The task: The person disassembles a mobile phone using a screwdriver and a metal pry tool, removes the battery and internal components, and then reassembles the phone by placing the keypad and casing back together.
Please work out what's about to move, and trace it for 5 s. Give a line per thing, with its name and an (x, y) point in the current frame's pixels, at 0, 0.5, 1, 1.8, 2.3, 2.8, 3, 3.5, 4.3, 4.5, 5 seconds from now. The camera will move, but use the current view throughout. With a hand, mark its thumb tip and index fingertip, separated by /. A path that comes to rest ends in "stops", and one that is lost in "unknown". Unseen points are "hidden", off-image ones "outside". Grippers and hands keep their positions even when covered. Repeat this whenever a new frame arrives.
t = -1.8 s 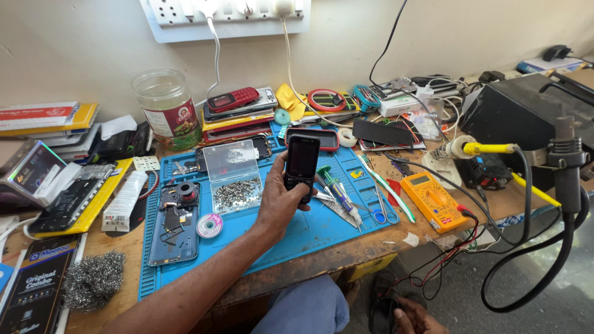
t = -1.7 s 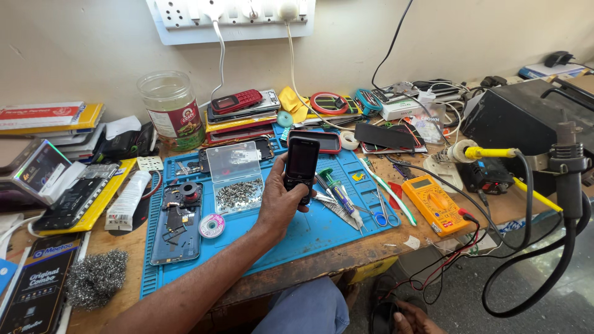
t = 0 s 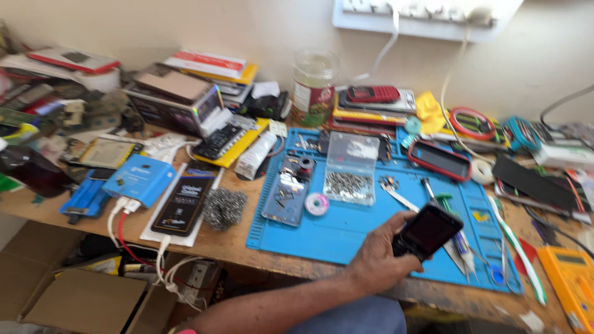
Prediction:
black keypad phone: (425, 236) (420, 235) (409, 228) (407, 224) (408, 226) (410, 225) (410, 226) (372, 208) (374, 216) (378, 219) (380, 220)
left hand: (420, 260)/(428, 219) (414, 262)/(420, 217) (409, 255)/(411, 215) (407, 248)/(411, 206) (408, 249)/(412, 208) (413, 250)/(410, 208) (414, 250)/(411, 208) (388, 229)/(382, 196) (383, 222)/(384, 206) (387, 226)/(387, 205) (390, 228)/(390, 206)

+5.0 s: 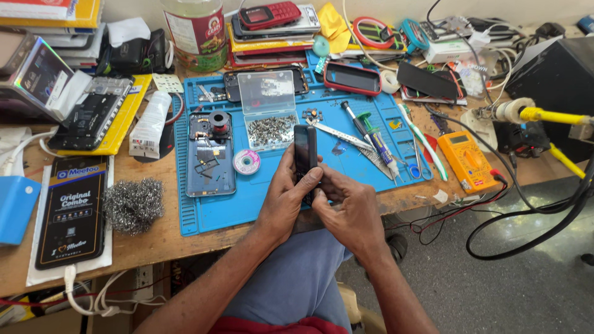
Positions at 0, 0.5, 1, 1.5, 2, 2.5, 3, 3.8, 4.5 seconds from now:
black keypad phone: (306, 162) (294, 166) (294, 168) (290, 167) (289, 165) (292, 192) (305, 180) (307, 182) (298, 185)
dark phone back cover: hidden (322, 154) (334, 133) stops
blue phone battery: hidden (299, 173) (298, 174) (303, 188) (341, 122) stops
black precision screwdriver: (355, 122) (355, 122) (355, 122) (355, 122) (355, 122) (355, 122) (391, 117) (335, 127) (274, 172)
left hand: (318, 170)/(313, 144) (284, 158)/(305, 143) (276, 155)/(303, 150) (271, 155)/(297, 147) (285, 175)/(260, 137) (278, 210)/(276, 175) (285, 198)/(283, 153) (279, 206)/(275, 163) (275, 208)/(279, 178)
right hand: (320, 191)/(318, 159) (346, 170)/(337, 143) (321, 164)/(311, 137) (326, 185)/(320, 164) (346, 138)/(342, 123) (388, 147)/(387, 136) (397, 130)/(400, 107) (346, 152)/(384, 98) (287, 197)/(305, 161)

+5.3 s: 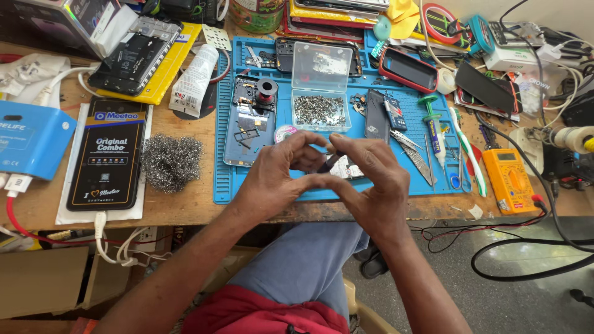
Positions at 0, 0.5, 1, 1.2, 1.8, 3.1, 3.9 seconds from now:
black precision screwdriver: (331, 161) (347, 156) (336, 160) (327, 171) (340, 163) (347, 164) (360, 134)
left hand: (327, 180)/(325, 149) (318, 194)/(320, 140) (319, 188)/(321, 148) (322, 191)/(322, 151) (306, 190)/(317, 151) (310, 170)/(324, 144) (316, 189)/(319, 131)
right hand: (331, 170)/(337, 136) (331, 164)/(340, 133) (332, 177)/(345, 138) (332, 179)/(344, 139) (338, 174)/(343, 141) (330, 174)/(352, 126) (343, 148)/(374, 103)

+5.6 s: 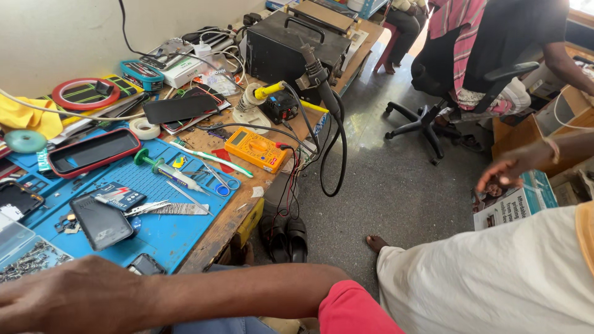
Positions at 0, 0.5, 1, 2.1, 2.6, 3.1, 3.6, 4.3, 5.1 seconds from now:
black precision screwdriver: hidden hidden hidden outside outside outside outside (71, 253) (9, 330)
right hand: (15, 333)/outside outside outside outside outside outside outside (65, 271)/(62, 201) outside

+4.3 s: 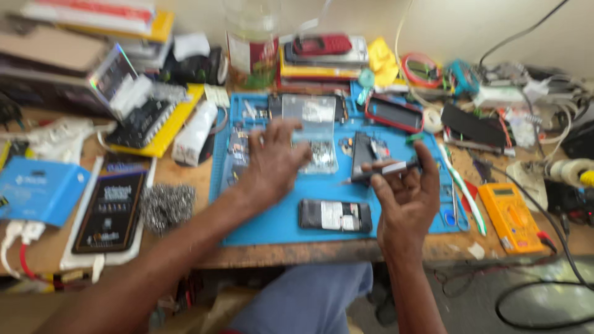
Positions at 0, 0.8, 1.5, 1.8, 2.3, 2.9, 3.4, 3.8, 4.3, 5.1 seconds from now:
black keypad phone: (334, 216) (334, 216) (334, 216) (334, 216) (331, 211) (334, 204) stops
black precision screwdriver: (385, 171) (333, 178) (321, 174) (312, 176) (310, 182) (324, 173) (352, 169) (355, 176) (366, 179) (352, 169)
left hand: (293, 163)/(309, 161) (306, 226)/(301, 188) (306, 230)/(298, 193) (305, 230)/(297, 193) (304, 232)/(295, 194) (303, 223)/(301, 186) (307, 208)/(299, 186) (311, 214)/(300, 190) (308, 212)/(297, 186) (318, 221)/(324, 188)
right hand: (372, 176)/(418, 139) (327, 187)/(348, 148) (310, 184)/(323, 146) (309, 188)/(310, 149) (308, 192)/(311, 151) (324, 183)/(337, 146) (348, 177)/(382, 140) (349, 184)/(383, 148) (357, 186)/(381, 152) (340, 180)/(358, 143)

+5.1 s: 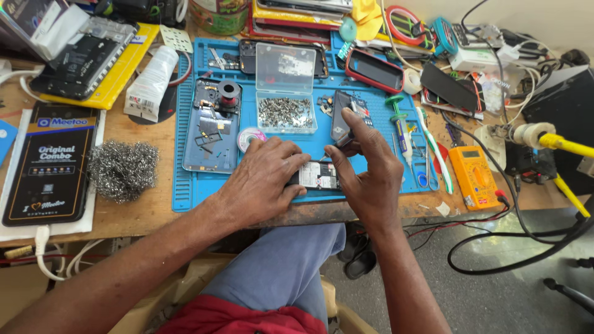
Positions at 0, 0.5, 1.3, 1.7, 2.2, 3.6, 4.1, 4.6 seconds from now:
black precision screwdriver: (342, 137) (337, 132) (345, 124) (337, 130) (340, 130) hidden (364, 142) (350, 142)
left hand: (302, 194)/(308, 159) (302, 192)/(307, 158) (338, 149)/(338, 108) (334, 151)/(333, 114) (317, 158)/(317, 148) (308, 155)/(304, 151) (312, 153)/(315, 151) (307, 154)/(314, 152)
right hand: (327, 150)/(349, 109) (329, 143)/(345, 99) (338, 134)/(349, 97) (336, 133)/(346, 95) (337, 139)/(349, 93) (368, 142)/(380, 126) (357, 150)/(391, 117) (346, 148)/(373, 113)

